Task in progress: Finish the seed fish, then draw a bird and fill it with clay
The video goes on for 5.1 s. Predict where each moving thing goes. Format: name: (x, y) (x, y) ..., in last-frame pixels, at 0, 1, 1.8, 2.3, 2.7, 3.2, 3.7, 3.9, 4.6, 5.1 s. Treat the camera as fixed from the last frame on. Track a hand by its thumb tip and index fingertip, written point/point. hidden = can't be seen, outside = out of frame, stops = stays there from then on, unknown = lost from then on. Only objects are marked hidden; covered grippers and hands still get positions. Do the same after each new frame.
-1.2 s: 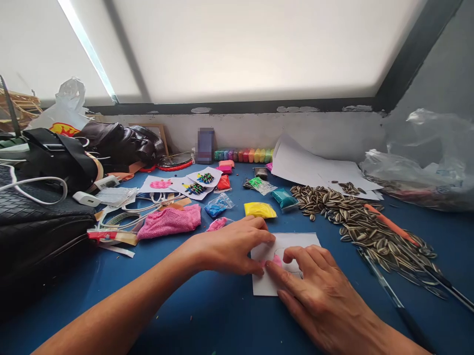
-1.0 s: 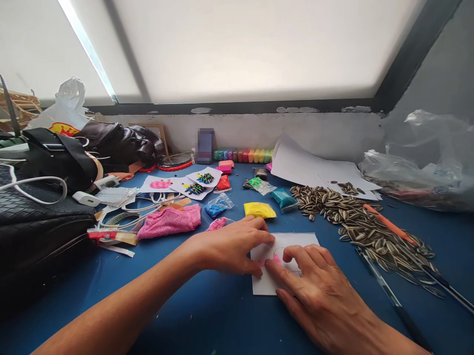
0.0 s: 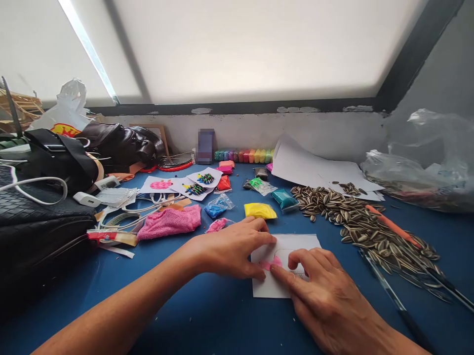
right hand: (299, 285)/(273, 270) (297, 286)/(271, 272) (286, 294)/(272, 274) (294, 285)/(278, 277) (296, 285)/(285, 292) (303, 280)/(281, 277) (302, 284)/(282, 281) (302, 284)/(276, 271) (301, 286)/(272, 275) (293, 286)/(270, 264)

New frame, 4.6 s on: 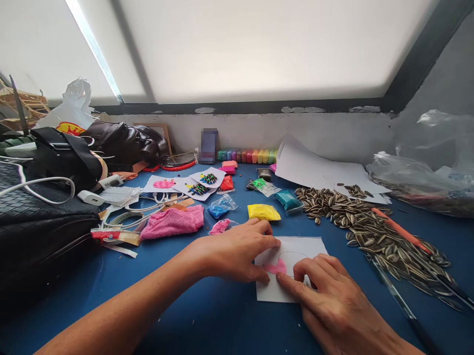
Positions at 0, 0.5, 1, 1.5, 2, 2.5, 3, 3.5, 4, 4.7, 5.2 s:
left hand: (268, 282)/(280, 256) (263, 284)/(280, 255) (263, 287)/(280, 245) (267, 290)/(281, 245) (266, 289)/(281, 247) (268, 292)/(282, 247) (267, 291)/(282, 247) stops
right hand: (307, 291)/(277, 279) (298, 291)/(275, 268) (290, 292)/(271, 267) (286, 290)/(267, 266) (284, 294)/(267, 269) (289, 288)/(269, 265) (289, 289)/(269, 266) (287, 291)/(268, 266) (285, 289)/(267, 270) (297, 283)/(275, 267) (290, 284)/(272, 269)

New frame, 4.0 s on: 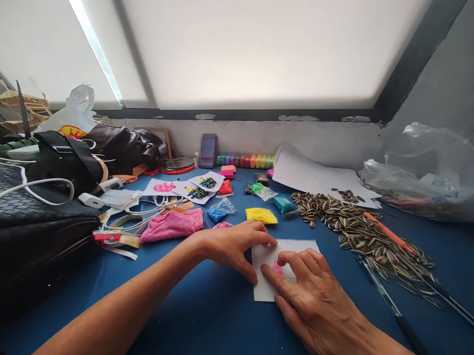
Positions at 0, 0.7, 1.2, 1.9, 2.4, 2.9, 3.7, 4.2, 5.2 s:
right hand: (281, 288)/(264, 271) (292, 282)/(271, 267) (286, 284)/(269, 270) (303, 282)/(282, 274) (295, 280)/(273, 265) (304, 284)/(276, 267) (299, 283)/(274, 266) (303, 268)/(280, 254) (295, 266)/(273, 265)

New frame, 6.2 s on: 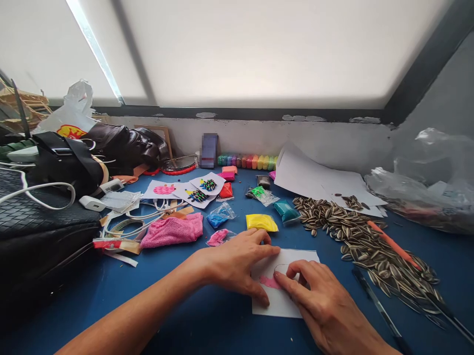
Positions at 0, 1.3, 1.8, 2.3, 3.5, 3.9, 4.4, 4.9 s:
left hand: (268, 309)/(283, 258) (269, 310)/(284, 257) (265, 308)/(285, 259) (260, 305)/(282, 260) (254, 247)/(261, 248) (267, 296)/(275, 258) stops
right hand: (298, 288)/(274, 275) (296, 287)/(272, 277) (312, 299)/(275, 281) (302, 297)/(272, 279) (309, 293)/(291, 296) (305, 293)/(284, 285) (307, 295)/(283, 281) (309, 293)/(285, 279)

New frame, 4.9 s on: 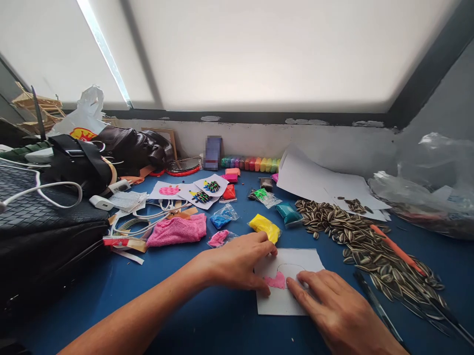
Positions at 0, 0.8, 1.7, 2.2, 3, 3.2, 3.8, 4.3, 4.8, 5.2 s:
left hand: (268, 298)/(276, 260) (268, 297)/(276, 260) (267, 297)/(276, 260) (268, 298)/(276, 260) (267, 296)/(276, 260) (268, 297)/(276, 261) (268, 298)/(276, 261) (255, 297)/(277, 262) (256, 296)/(280, 262) (261, 260)/(274, 252)
right hand: (310, 294)/(287, 280) (313, 297)/(285, 280) (295, 304)/(280, 278) (292, 296)/(276, 273) (302, 303)/(279, 284) (298, 297)/(278, 278) (284, 307)/(277, 265) (278, 322)/(268, 273) (272, 319)/(261, 274) (303, 277)/(293, 251)

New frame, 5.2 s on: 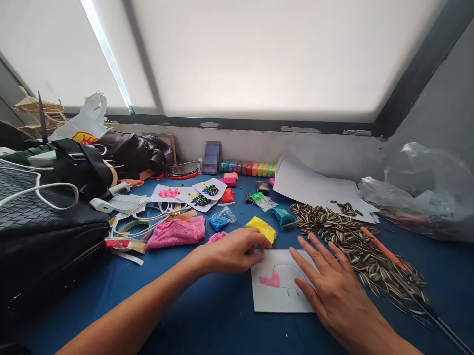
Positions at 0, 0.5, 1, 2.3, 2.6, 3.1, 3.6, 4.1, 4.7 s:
left hand: (258, 259)/(270, 252) (258, 246)/(266, 246) (258, 243)/(267, 243) (265, 241)/(274, 226) (275, 296)/(280, 243) (272, 296)/(280, 253) (272, 297)/(279, 255) (273, 297)/(279, 255) (251, 231)/(263, 219)
right hand: (296, 275)/(287, 250) (298, 282)/(291, 261) (311, 279)/(293, 262) (320, 280)/(289, 262) (297, 288)/(282, 269) (293, 292)/(275, 271) (293, 286)/(278, 271) (293, 283)/(278, 260) (292, 284)/(277, 263)

